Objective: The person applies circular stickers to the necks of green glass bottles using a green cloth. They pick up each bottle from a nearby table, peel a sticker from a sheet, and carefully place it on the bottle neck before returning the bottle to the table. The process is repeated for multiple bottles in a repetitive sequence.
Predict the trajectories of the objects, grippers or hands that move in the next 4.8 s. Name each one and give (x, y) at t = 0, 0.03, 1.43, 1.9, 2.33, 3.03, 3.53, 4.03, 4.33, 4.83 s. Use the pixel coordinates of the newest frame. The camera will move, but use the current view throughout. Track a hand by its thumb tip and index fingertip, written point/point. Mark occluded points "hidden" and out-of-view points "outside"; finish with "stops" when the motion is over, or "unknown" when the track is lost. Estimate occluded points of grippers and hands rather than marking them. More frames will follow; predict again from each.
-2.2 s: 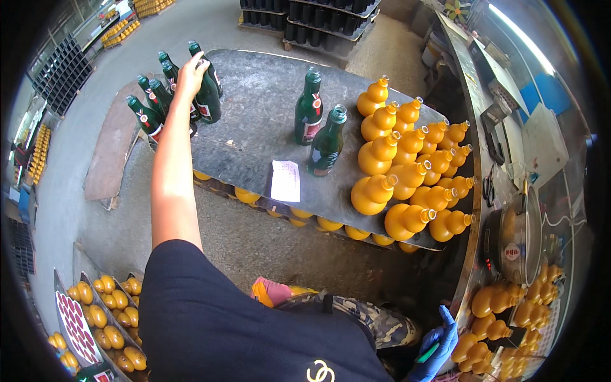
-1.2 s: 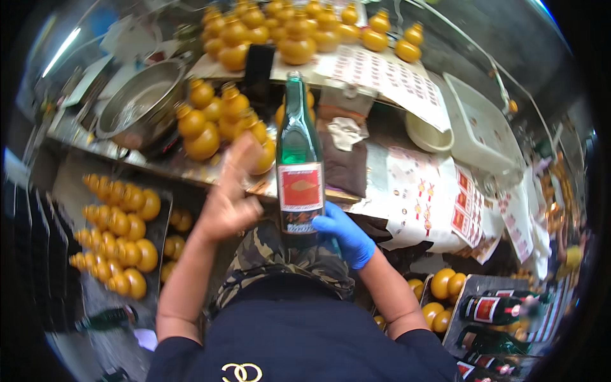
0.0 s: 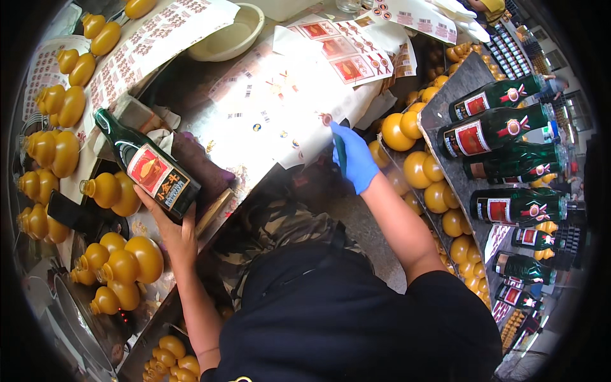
flat green wiping pad: (340, 153) (342, 154) (167, 165) (162, 151) (169, 147) (169, 124) (114, 113) (129, 118) (113, 112) (130, 159)
round medal sticker with red ribbon: (327, 120) (328, 121) (117, 140) (126, 144) (128, 142) (127, 140) stops
left hand: (189, 203)/(138, 185) (190, 205)/(138, 185) (114, 140)/(125, 140) (124, 144)/(132, 138) (125, 144)/(133, 138) (123, 143)/(131, 137) (128, 142)/(132, 136) (114, 137)/(130, 128) (124, 142)/(133, 136) (108, 166)/(127, 139)
right hand: (333, 122)/(330, 132) (334, 125)/(329, 133) (126, 154)/(122, 158) (146, 132)/(115, 138) (153, 127)/(123, 128) (143, 103)/(133, 104) (106, 117)/(110, 111) (119, 117)/(121, 105) (105, 114)/(107, 107) (133, 158)/(123, 160)

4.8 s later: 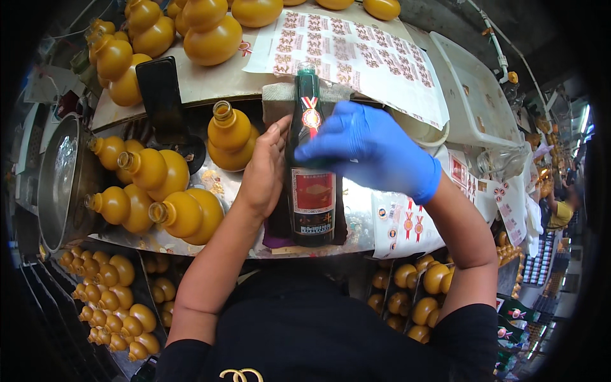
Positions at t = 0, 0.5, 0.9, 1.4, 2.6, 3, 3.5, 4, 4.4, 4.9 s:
green glass bottle with red label: (312, 167) (309, 165) (308, 165) (308, 163) (305, 163) (304, 162) (303, 163) (301, 163) (304, 253) outside
flat green wiping pad: (320, 160) (334, 147) (321, 104) (299, 62) (340, 109) (332, 70) (318, 110) (337, 204) (468, 191) (190, 327)
round medal sticker with red ribbon: (310, 118) (307, 119) (303, 121) (303, 117) (303, 118) (300, 117) (297, 118) (294, 120) (324, 243) outside
left hand: (273, 122)/(302, 116) (292, 120)/(311, 119) (311, 137)/(307, 119) (309, 133)/(310, 121) (300, 92)/(321, 116) (292, 98)/(316, 110) (276, 96)/(313, 110) (273, 73)/(319, 98) (300, 296)/(272, 234) outside
right hand: (322, 161)/(313, 152) (338, 146)/(331, 127) (327, 96)/(321, 84) (299, 70)/(296, 60) (343, 97)/(340, 90) (328, 80)/(333, 65) (325, 90)/(317, 80) (360, 204)/(352, 200) (454, 188)/(446, 175) (193, 341)/(181, 315)

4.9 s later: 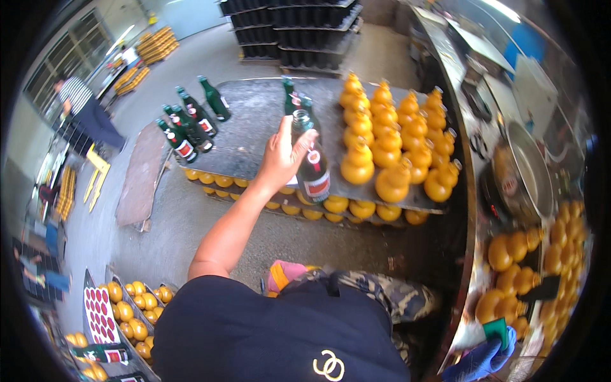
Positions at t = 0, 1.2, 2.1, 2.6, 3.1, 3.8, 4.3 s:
green glass bottle with red label: (311, 160) (260, 122) (260, 122) hidden hidden hidden hidden
green glass bottle with red label: (191, 131) (199, 133) (501, 376) (501, 377) outside outside (502, 376)
flat green wiping pad: (495, 331) (467, 270) outside outside (453, 381) outside outside
round medal sticker with red ribbon: (313, 157) (267, 114) hidden hidden hidden hidden hidden
left hand: (315, 135)/(305, 124) (185, 107)/(179, 111) (546, 271)/(547, 292) (455, 370)/(499, 357) (461, 362)/(500, 353) (462, 364)/(501, 351) (509, 351)/(507, 347)
right hand: (503, 341)/(506, 330) (478, 273)/(478, 267) (438, 373)/(448, 331) (487, 372)/(485, 363) (483, 372)/(486, 372) outside outside

